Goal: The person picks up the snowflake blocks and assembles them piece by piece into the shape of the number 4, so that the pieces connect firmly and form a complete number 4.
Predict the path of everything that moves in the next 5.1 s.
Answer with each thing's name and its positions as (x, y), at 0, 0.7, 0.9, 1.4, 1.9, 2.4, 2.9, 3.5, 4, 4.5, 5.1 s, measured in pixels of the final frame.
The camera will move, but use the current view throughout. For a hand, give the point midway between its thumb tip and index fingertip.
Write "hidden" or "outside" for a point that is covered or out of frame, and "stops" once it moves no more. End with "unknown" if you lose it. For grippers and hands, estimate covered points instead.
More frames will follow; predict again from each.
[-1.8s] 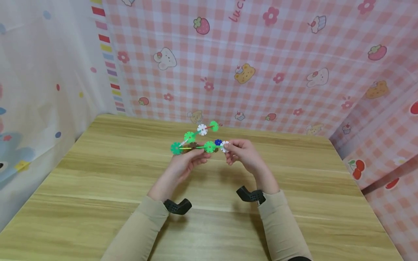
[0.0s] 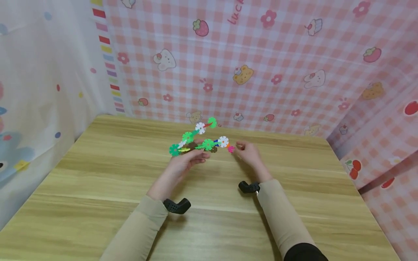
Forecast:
pink snowflake block: (231, 149) (230, 153) (230, 153) (224, 156) (209, 160) stops
right hand: (232, 145) (229, 151) (228, 152) (221, 156) (208, 158) (209, 156) (210, 156) (209, 157) stops

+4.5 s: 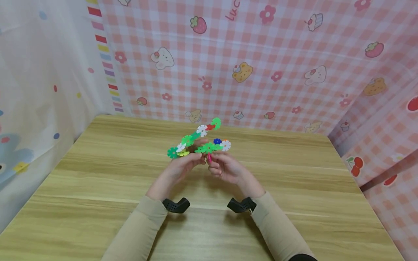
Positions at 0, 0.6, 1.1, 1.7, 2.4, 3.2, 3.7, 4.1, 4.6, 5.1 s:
pink snowflake block: (210, 159) (208, 158) (210, 158) (210, 157) (206, 153) stops
brown snowflake block: hidden hidden hidden hidden hidden (213, 147) (212, 148) (213, 148) (211, 155) (206, 161)
left hand: (204, 147) (205, 143) (204, 142) (204, 143) (200, 140) stops
right hand: (208, 155) (206, 156) (206, 157) (207, 155) (209, 152) (214, 150) (215, 151) (212, 149) (209, 158) (204, 163)

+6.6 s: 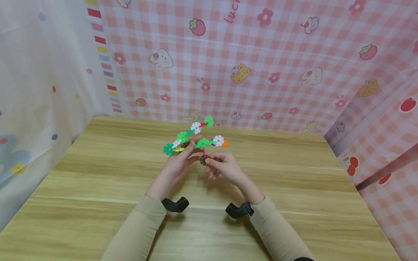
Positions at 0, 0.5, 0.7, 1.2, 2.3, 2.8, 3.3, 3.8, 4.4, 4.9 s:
right hand: (204, 160) (204, 160) (204, 161) (204, 159) (205, 159) (206, 158) (206, 158) (222, 147) (222, 141) (224, 143)

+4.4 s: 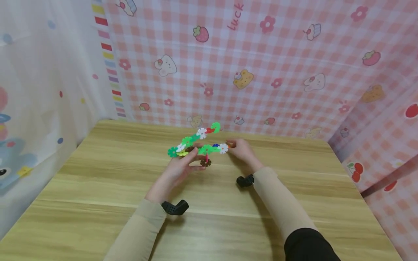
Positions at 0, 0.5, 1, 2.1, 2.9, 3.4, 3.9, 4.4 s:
orange snowflake block: (230, 145) (229, 152) (230, 135) (210, 142) stops
right hand: (225, 145) (227, 147) (228, 132) (212, 139) (210, 138) (209, 142) (209, 147) (209, 148)

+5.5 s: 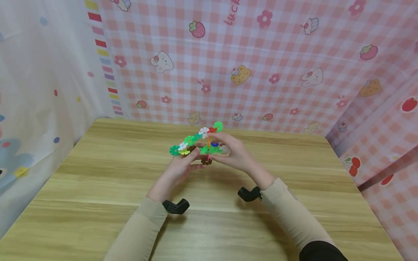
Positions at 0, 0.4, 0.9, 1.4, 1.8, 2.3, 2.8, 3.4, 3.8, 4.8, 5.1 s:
blue snowflake block: (214, 144) (214, 144) (214, 144) (214, 144) (216, 144) (223, 139) (235, 125) (218, 133) (212, 136) (208, 135) (207, 135)
right hand: (209, 146) (226, 140) (222, 140) (214, 141) (214, 144) (220, 137) (230, 123) (216, 130) (211, 132) (207, 133) (207, 138)

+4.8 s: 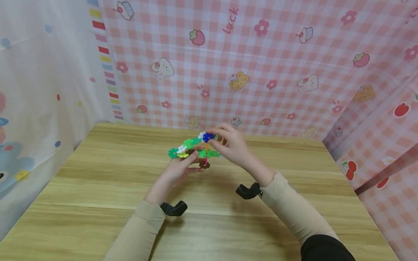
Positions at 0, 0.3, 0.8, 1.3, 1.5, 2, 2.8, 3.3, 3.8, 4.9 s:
right hand: (207, 137) (206, 142) (206, 144) (206, 144) (206, 144) (206, 143) (203, 138) (203, 137) (204, 138) (211, 146)

